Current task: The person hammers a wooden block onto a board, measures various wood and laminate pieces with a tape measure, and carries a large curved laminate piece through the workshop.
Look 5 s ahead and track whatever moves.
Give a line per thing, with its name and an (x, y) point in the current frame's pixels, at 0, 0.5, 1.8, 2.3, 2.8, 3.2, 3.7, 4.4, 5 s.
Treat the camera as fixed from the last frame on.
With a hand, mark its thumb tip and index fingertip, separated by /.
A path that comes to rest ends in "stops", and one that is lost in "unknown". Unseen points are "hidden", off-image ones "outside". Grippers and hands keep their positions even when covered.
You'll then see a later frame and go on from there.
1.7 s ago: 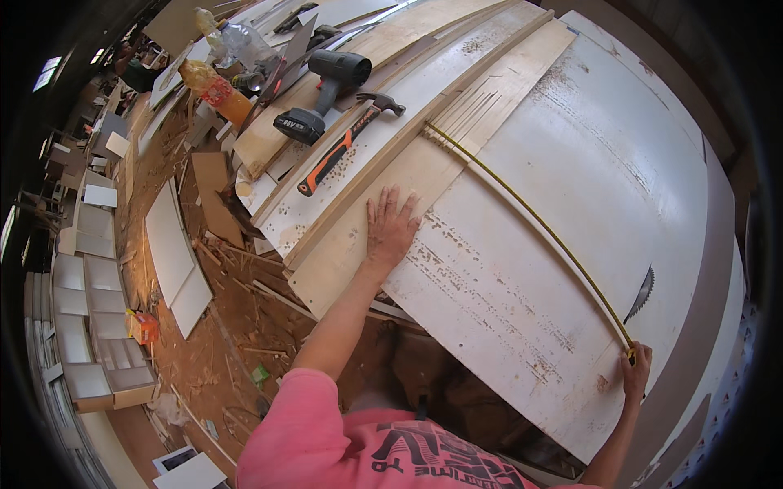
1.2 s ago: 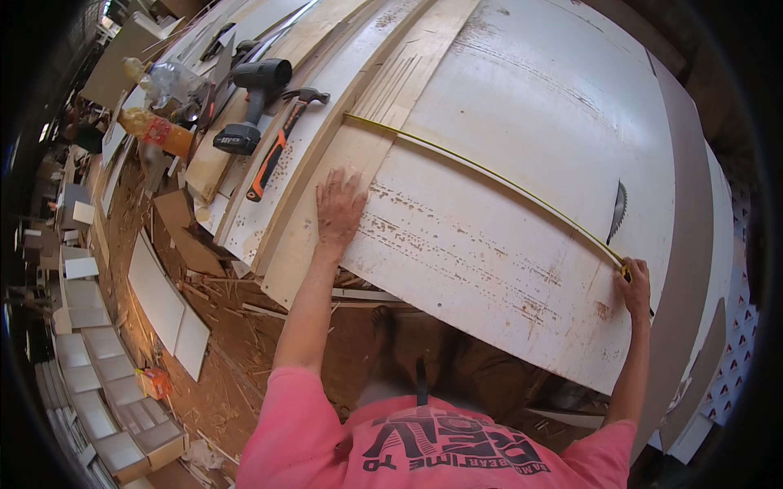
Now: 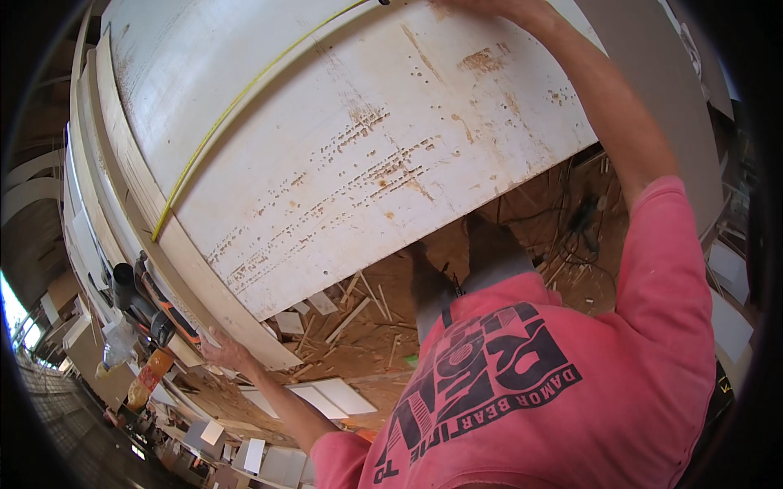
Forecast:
yellow tape measure: hidden hidden hidden outside outside outside (429, 120) (317, 215) (308, 254)
orange and black claw hammer: (161, 300) (161, 300) (161, 300) (161, 300) (161, 300) (161, 300) (161, 300) (165, 308) (170, 352)
wooden saw fence board: (149, 238) (148, 239) (150, 241) (151, 239) (176, 222) (178, 217) (162, 228) (156, 236) (156, 236)
left hand: (213, 329)/(199, 338) (187, 302)/(175, 314) (188, 287)/(181, 304) (189, 284)/(180, 300) (246, 389)/(255, 385) (243, 375)/(252, 362) (244, 366)/(253, 355) (199, 303)/(187, 305) (237, 360)/(223, 345)
right hand: outside outside outside outside outside outside (423, 122)/(422, 78) (320, 193)/(302, 152) (205, 346)/(197, 316)

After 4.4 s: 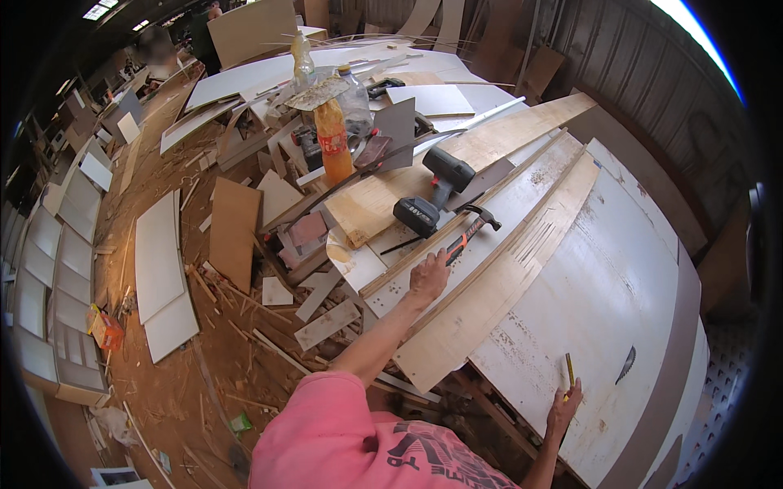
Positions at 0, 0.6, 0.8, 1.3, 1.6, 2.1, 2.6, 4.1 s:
yellow tape measure: (569, 395) (568, 399) (568, 399) (568, 399) (568, 399) hidden hidden (509, 357)
orange and black claw hammer: (462, 240) (521, 297) (486, 289) (468, 296) (470, 295) (537, 235) (546, 194) (488, 208)
left hand: (445, 270)/(438, 251) (470, 343)/(469, 324) (429, 329)/(424, 307) (430, 330)/(427, 308) (429, 331)/(427, 309) (480, 285)/(475, 263) (474, 285)/(473, 264) (475, 329)/(481, 337)
right hand: (560, 389)/(577, 377) (494, 318)/(502, 308) (484, 327)/(492, 314) (470, 337)/(483, 310) (467, 338)/(478, 312) (536, 251)/(545, 239) (548, 206)/(555, 194) (468, 353)/(495, 331)

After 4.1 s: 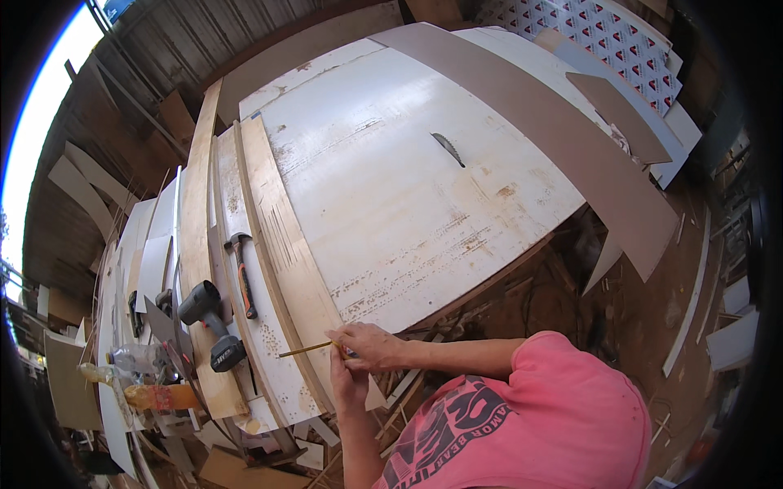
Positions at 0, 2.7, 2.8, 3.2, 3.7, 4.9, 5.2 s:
yellow tape measure: (344, 347) hidden hidden (286, 368) stops
long taupe laminate sheet: (544, 122) (646, 230) (657, 234) (642, 164) (616, 137) outside outside
left hand: (329, 346)/(346, 334) (578, 243)/(575, 250) (585, 242)/(584, 247) (621, 231)/(623, 232) (639, 221)/(638, 221) outside (471, 5)/outside

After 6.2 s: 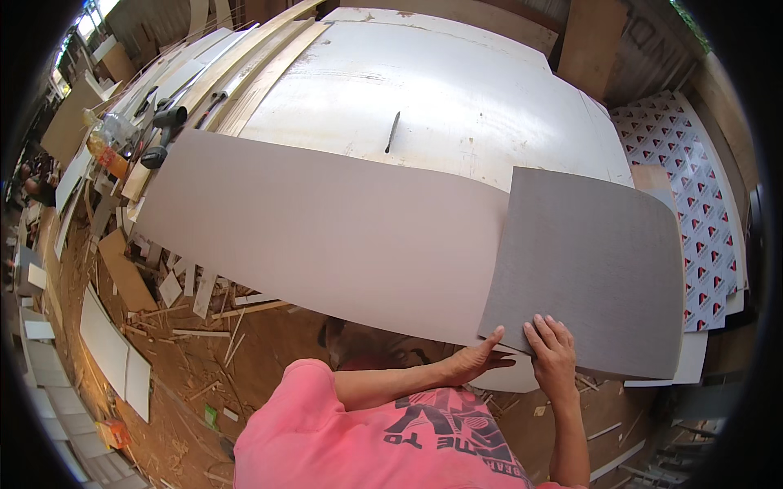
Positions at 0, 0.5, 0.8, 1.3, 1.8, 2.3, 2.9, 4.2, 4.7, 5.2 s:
long taupe laminate sheet: (465, 251) (524, 264) (564, 283) (630, 315) (692, 327) (702, 349) (703, 331) (664, 263) (677, 278) (684, 268)
left hand: (502, 328)/(516, 342) (473, 329)/(483, 335) (463, 322)/(469, 324) (484, 295)/(499, 287) (533, 164)/(537, 148) unknown
right hand: (540, 348)/(531, 327) (533, 377)/(546, 365) (585, 378)/(584, 365) (694, 308)/(693, 286) unknown

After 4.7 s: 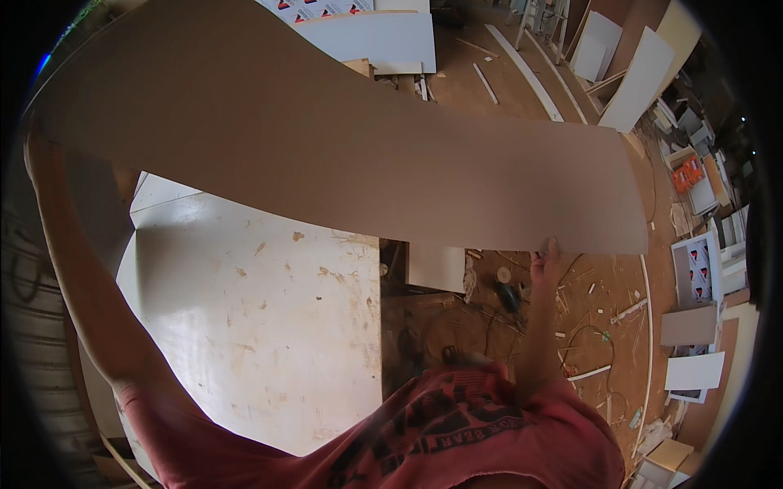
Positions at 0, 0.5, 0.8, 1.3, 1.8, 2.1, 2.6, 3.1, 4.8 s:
long taupe laminate sheet: (318, 147) (298, 142) (269, 216) (392, 266) (347, 269) (347, 266) (370, 330) (382, 363) (333, 471)
right hand: (552, 239)/(554, 234) (561, 227)/(560, 221) (656, 155)/(656, 149) (458, 89)/(397, 56) (413, 324)/(391, 323) (477, 359)/(467, 340) (527, 356)/(513, 323) (568, 314)/(565, 287) (278, 378)/(270, 367)

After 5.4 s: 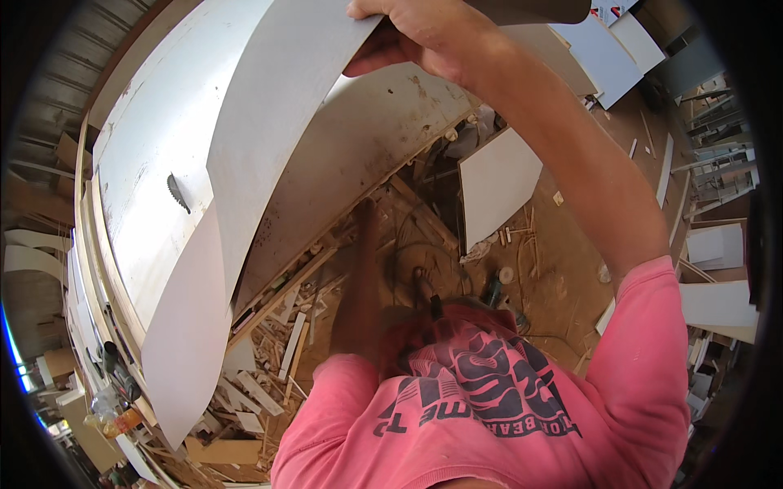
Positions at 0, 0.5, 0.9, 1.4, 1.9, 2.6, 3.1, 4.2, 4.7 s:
long taupe laminate sheet: (245, 177) (274, 211) (269, 255) (247, 272) (311, 223) (246, 269) (237, 273) (217, 255) (219, 243)
left hand: (380, 204)/(373, 203) (363, 222)/(359, 220) (248, 405)/(251, 394) (199, 374)/(189, 378) unknown
right hand: outside/(341, 15) (427, 63)/(419, 52) (479, 147)/(469, 132) (493, 152)/(487, 143) (498, 148)/(497, 144) (498, 150)/(496, 148) (492, 154)/(490, 150) (447, 127)/(452, 128) (440, 126)/(444, 125)

